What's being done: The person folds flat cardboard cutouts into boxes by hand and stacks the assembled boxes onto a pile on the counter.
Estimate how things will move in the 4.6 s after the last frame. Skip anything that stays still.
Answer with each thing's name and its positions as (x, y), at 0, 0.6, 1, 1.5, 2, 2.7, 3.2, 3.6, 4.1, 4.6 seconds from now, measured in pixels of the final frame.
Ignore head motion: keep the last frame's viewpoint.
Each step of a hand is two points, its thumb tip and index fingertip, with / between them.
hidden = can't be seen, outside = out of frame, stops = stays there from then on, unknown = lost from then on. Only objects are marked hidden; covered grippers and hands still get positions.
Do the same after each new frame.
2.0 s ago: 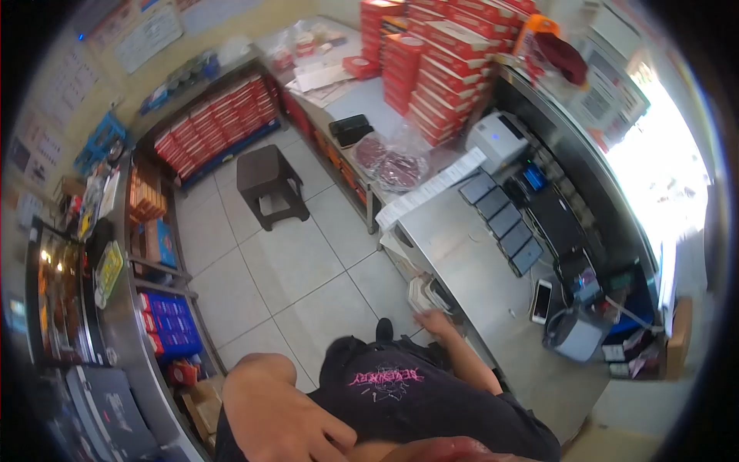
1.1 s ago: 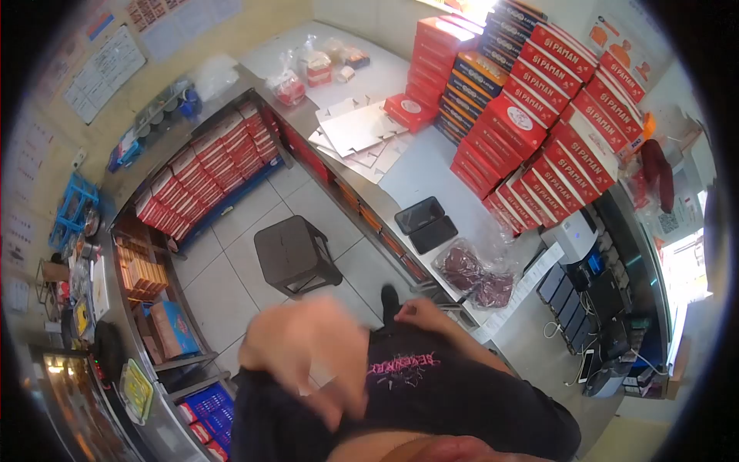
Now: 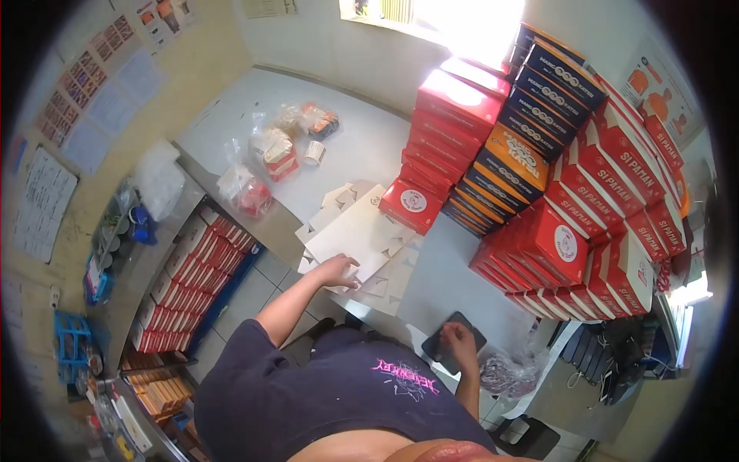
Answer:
red cardboard box folded from a cutout: (356, 236) (357, 227) (348, 218) (335, 184) (336, 189) (448, 318) (473, 392) (469, 356) (374, 247) (326, 228)
left hand: (355, 288)/(357, 263) (339, 264)/(344, 258) (350, 243)/(353, 219) (342, 193)/(355, 192) (357, 217)/(366, 215) (427, 338)/(442, 331) (440, 410)/(447, 403) (435, 390)/(451, 372) (360, 237)/(371, 234) (342, 240)/(339, 228)
right hand: (445, 327)/(443, 326) (385, 294)/(387, 291) (337, 265)/(361, 220) (370, 259)/(359, 236) (363, 249)/(365, 219) (415, 366)/(432, 378) (422, 430)/(435, 439) (430, 404)/(438, 406) (379, 310)/(385, 301) (361, 257)/(365, 251)

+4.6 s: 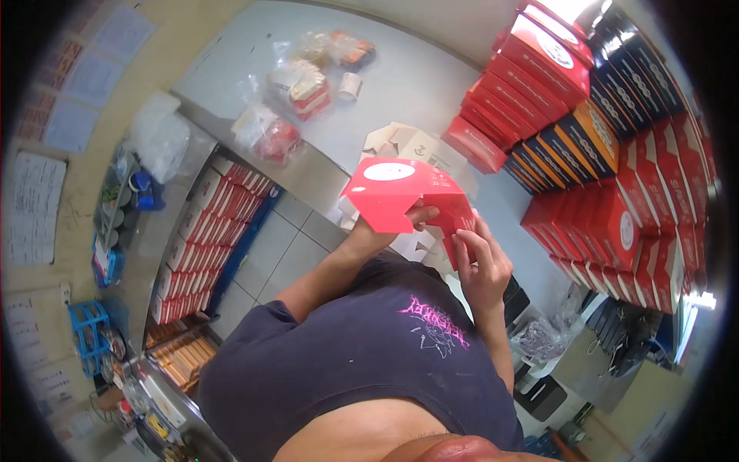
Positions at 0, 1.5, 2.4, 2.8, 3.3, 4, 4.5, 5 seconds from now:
red cardboard box folded from a cutout: (410, 196) (404, 186) (437, 181) (454, 194) (449, 207) (476, 217) (490, 234) (490, 220)
left hand: (432, 213)/(425, 197) (435, 214)/(443, 210) (448, 189)/(455, 179) (453, 204)/(461, 192) (440, 191)/(442, 187) (473, 229)/(473, 224) (451, 217)/(497, 151) (471, 256)/(504, 190)
right hand: (458, 238)/(465, 231) (454, 231)/(453, 190) (457, 225)/(466, 199) (465, 216)/(484, 208) (463, 220)/(478, 218) (493, 234)/(523, 206) (557, 223)/(561, 182) (529, 235)/(522, 214)

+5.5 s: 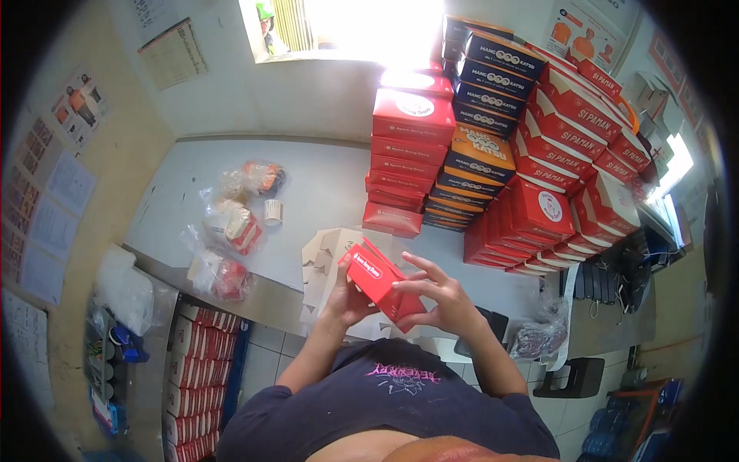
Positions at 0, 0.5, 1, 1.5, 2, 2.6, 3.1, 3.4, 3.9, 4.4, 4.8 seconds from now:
red cardboard box folded from a cutout: (382, 283) (371, 299) (408, 312) (400, 324) (401, 325) (406, 322) (463, 296) (431, 286) (434, 294) (435, 291) (402, 285)
red cardboard box folded from a cutout: (334, 261) (334, 261) (334, 261) (334, 261) (334, 261) (334, 261) (362, 276) (359, 281) (347, 292) (330, 296) (312, 300)
bunch of flat cardboard cutouts: (342, 282) (342, 282) (342, 282) (342, 282) (342, 282) (342, 282) (358, 283) (357, 287) (345, 296) (327, 299) (310, 303)
left hand: (339, 255)/(379, 258) (343, 260)/(387, 264) (330, 280)/(362, 265) (363, 305)/(370, 299) (370, 304)/(369, 297) (382, 287)/(380, 281) (334, 270)/(302, 255) (326, 287)/(307, 282) (314, 298)/(297, 288) (296, 298)/(277, 289) (280, 304)/(263, 294)
right hand: (401, 324)/(394, 288) (392, 319)/(395, 274) (451, 290)/(435, 285) (446, 311)/(441, 304) (443, 305)/(439, 304) (442, 298)/(439, 304) (475, 308)/(460, 311) (449, 298)/(435, 303) (450, 304)/(437, 309) (440, 305)/(432, 304) (407, 300)/(403, 296)

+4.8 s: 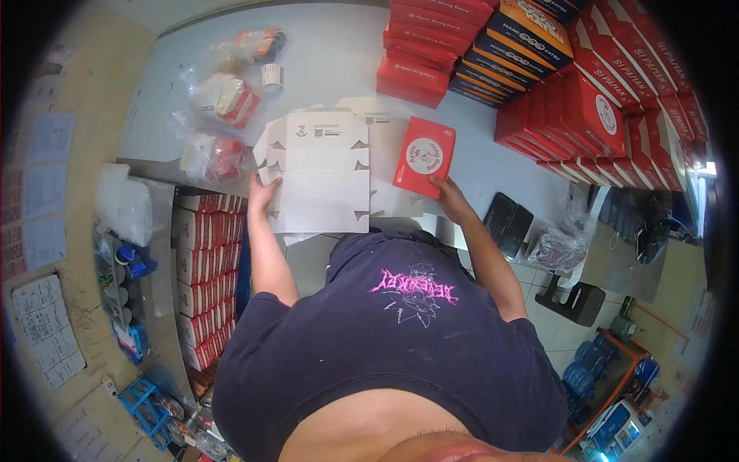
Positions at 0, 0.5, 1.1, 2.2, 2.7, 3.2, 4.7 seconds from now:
red cardboard box folded from a cutout: (425, 157) (427, 159) (494, 202) (417, 81) stops
red cardboard box folded from a cutout: (319, 171) (310, 167) (305, 160) (305, 160) (303, 168) (309, 152) (326, 113)
bunch of flat cardboard cutouts: (316, 174) (309, 170) (299, 172) stops
red box with round white logo: (411, 82) (411, 82) (414, 93) (412, 104) stops
left hand: (282, 178)/(264, 170) (288, 146)/(266, 134) (398, 99)/(375, 76) (355, 135)/(349, 119) (359, 180)/(331, 164) (307, 169)/(304, 162) (376, 135)/(380, 119)
right hand: (430, 176)/(425, 170) (441, 180)/(425, 176) (493, 221)/(473, 210) (416, 95)/(405, 103) (425, 160)/(417, 162) (424, 183)/(420, 181) (391, 149)/(404, 131)

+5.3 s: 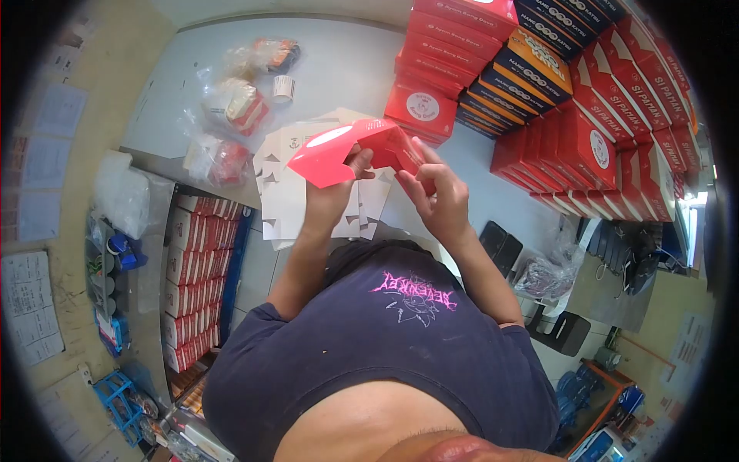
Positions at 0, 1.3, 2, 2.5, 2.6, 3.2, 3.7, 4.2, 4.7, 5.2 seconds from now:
red cardboard box folded from a cutout: (361, 150) (360, 162) (384, 158) (391, 170) (396, 176) (383, 187) (375, 176) (394, 171) (405, 181) (409, 182)
left hand: (365, 151)/(358, 141) (386, 181)/(392, 171) (369, 145)/(378, 135) (388, 168)/(399, 159) (386, 171)/(400, 159) (385, 167)/(387, 166) (406, 163)/(405, 154) (392, 151)/(392, 155) (403, 163)/(400, 169) (432, 165)/(432, 161)
right hand: (401, 175)/(419, 175) (404, 206)/(396, 150) (409, 186)/(406, 161) (412, 180)/(425, 166) (408, 186)/(423, 176) (404, 188)/(416, 182) (415, 183)/(425, 178) (429, 173)/(440, 167) (421, 182)/(434, 170) (441, 184)/(456, 151)

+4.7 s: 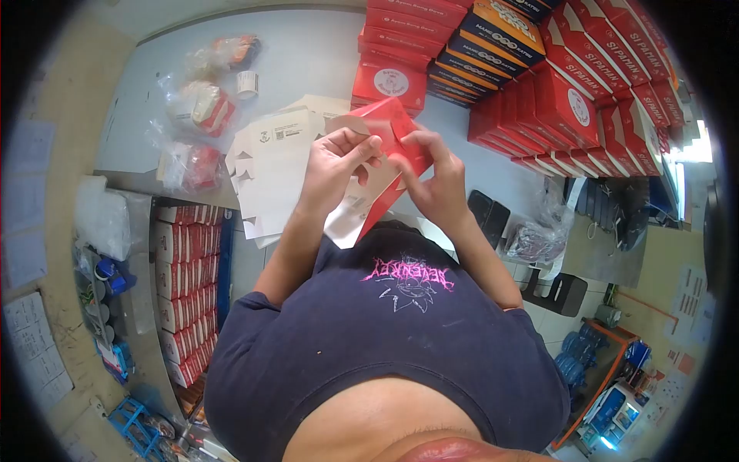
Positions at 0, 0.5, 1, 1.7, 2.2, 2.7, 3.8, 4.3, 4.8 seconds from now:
red cardboard box folded from a cutout: (379, 156) (384, 155) (453, 179) (469, 178) (526, 231) (552, 269) (570, 291) (559, 278) (538, 243)
left hand: (376, 139)/(373, 145) (407, 137)/(406, 133) (405, 158)/(435, 84) (454, 212)/(459, 141) (499, 180)/(505, 192) (544, 230)/(537, 229) (563, 265)/(560, 258) (546, 259)/(541, 255) (531, 234)/(526, 224)
right hand: (397, 156)/(409, 142) (418, 155)/(430, 119) (518, 116)/(480, 76) (487, 189)/(485, 165) (547, 265)/(556, 248) (584, 269)/(579, 244) (589, 282)/(585, 279) (580, 264)/(578, 253) (549, 249)/(554, 207)

